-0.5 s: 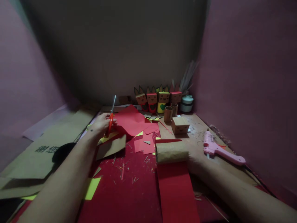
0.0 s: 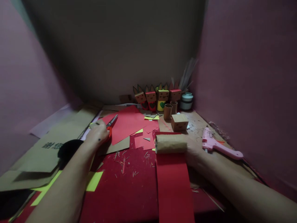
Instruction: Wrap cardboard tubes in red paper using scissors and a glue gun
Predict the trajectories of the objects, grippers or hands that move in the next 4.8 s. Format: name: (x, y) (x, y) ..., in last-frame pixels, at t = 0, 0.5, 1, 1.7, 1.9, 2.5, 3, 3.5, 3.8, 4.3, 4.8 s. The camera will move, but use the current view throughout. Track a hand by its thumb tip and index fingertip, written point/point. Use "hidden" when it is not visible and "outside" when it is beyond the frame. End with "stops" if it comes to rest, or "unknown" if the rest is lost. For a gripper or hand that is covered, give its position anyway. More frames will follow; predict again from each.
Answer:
scissors with yellow and red handles: (110, 122) (107, 129) stops
brown cardboard tube: (168, 145) (167, 143) (158, 141) (146, 132) (151, 137) (157, 142) (156, 141) (158, 136) (158, 135) (157, 131) (151, 127)
red paper strip: (173, 182) (172, 183) (167, 174) (161, 161) (161, 152) (156, 138) (154, 127) (157, 149) (156, 148) (158, 146) (153, 142)

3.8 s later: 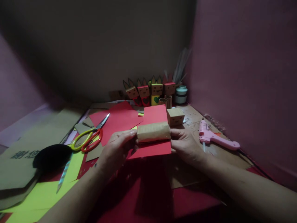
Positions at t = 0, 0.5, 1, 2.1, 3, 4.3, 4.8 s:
brown cardboard tube: (154, 133) (152, 128) (145, 124) (144, 130) (150, 133) stops
red paper strip: (152, 147) (154, 145) (149, 141) (145, 144) (151, 154) (152, 160) (153, 160)
pink glue gun: (214, 138) (214, 138) (214, 138) (214, 138) (195, 137) (166, 145) (167, 145)
left hand: (138, 132)/(138, 143) (148, 137)/(151, 132) (143, 130)/(147, 125) (141, 128)/(146, 126) (148, 138)/(152, 132) (151, 142)/(157, 138) (150, 142)/(158, 139)
right hand: (158, 144)/(156, 133) (158, 145)/(155, 131) (159, 143)/(158, 119) (193, 138)/(178, 127) (184, 150)/(171, 128) (163, 153)/(147, 138) unknown

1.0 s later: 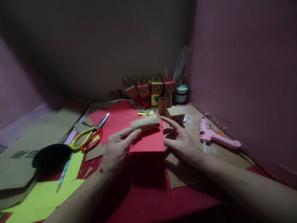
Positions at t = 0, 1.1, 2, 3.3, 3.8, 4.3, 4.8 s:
brown cardboard tube: (145, 123) (144, 129) (150, 133) stops
red paper strip: (148, 140) (145, 143) (151, 153) (153, 159) stops
pink glue gun: (214, 136) (214, 136) (194, 136) (162, 144) (163, 144) (164, 145) (170, 143)
left hand: (143, 129)/(147, 124) (141, 127)/(146, 125) (148, 137)/(152, 131) (151, 141)/(157, 137) (150, 141)/(158, 138) (150, 141)/(158, 136) (151, 139)/(156, 133)
right hand: (159, 142)/(159, 118) (194, 137)/(179, 126) (185, 149)/(171, 127) (163, 152)/(147, 137) unknown

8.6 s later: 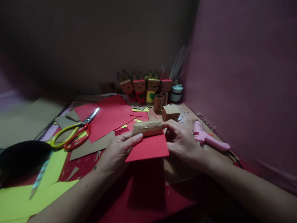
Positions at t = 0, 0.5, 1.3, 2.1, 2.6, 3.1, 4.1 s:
brown cardboard tube: (148, 129) (150, 129) (154, 127) (153, 128) (151, 128) (152, 128) (153, 132)
red paper strip: (148, 147) (151, 142) (155, 136) (155, 137) (153, 137) (154, 137) (153, 139)
left hand: (149, 134)/(154, 129) (147, 135)/(153, 130) (144, 134)/(156, 135) (149, 137)/(153, 136) (146, 136)/(147, 132) (148, 138)/(150, 135) (149, 137)/(151, 139)
right hand: (155, 143)/(153, 129) (164, 143)/(159, 145) (164, 134)/(167, 136) (165, 133)/(170, 128) (164, 136)/(164, 132) (162, 136)/(166, 135) (161, 137)/(156, 135)

